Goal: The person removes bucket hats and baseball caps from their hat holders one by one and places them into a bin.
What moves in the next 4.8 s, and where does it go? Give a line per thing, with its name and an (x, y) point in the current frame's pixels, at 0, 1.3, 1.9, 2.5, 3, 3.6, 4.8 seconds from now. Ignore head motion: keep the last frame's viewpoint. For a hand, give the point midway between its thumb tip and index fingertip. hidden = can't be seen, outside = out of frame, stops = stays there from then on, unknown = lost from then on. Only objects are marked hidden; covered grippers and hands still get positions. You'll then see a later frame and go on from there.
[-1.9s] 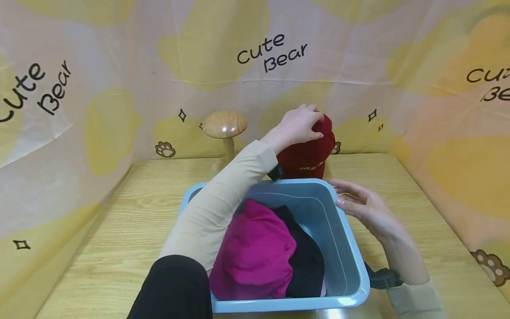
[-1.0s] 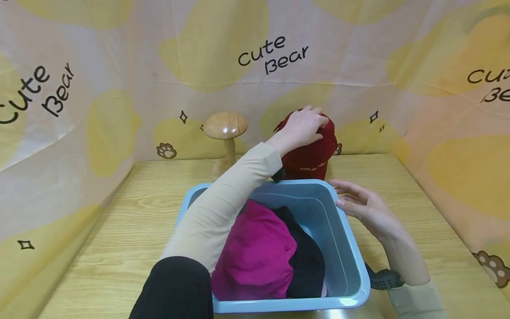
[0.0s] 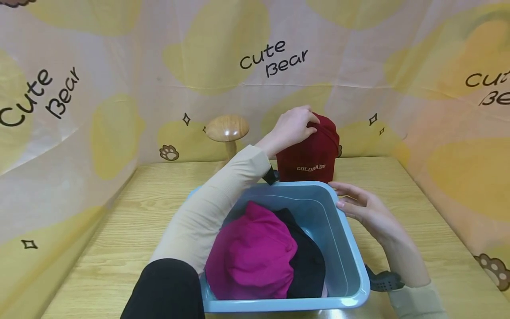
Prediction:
dark red baseball cap with white lettering: (309, 151) (307, 136) (307, 135) (301, 133) (295, 134) (284, 131) (243, 147)
left hand: (316, 126) (313, 97) (315, 96) (301, 92) (290, 91) (270, 87) (215, 91)

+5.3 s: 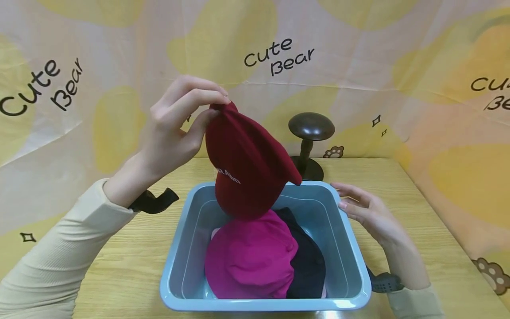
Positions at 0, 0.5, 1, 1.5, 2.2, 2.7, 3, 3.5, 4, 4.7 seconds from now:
dark red baseball cap with white lettering: (248, 160) (236, 186) (232, 212) (226, 227) (242, 245) (252, 261) (255, 261) (261, 260) (265, 259) (272, 261)
left hand: (219, 103) (210, 130) (208, 167) (204, 188) (232, 212) (260, 234) (274, 237) (280, 232) (263, 258) (277, 258)

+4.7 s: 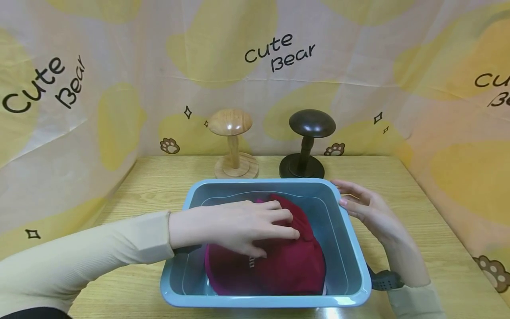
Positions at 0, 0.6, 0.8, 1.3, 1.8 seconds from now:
left hand: (279, 250) (290, 254) (290, 255) (289, 256) (281, 251)

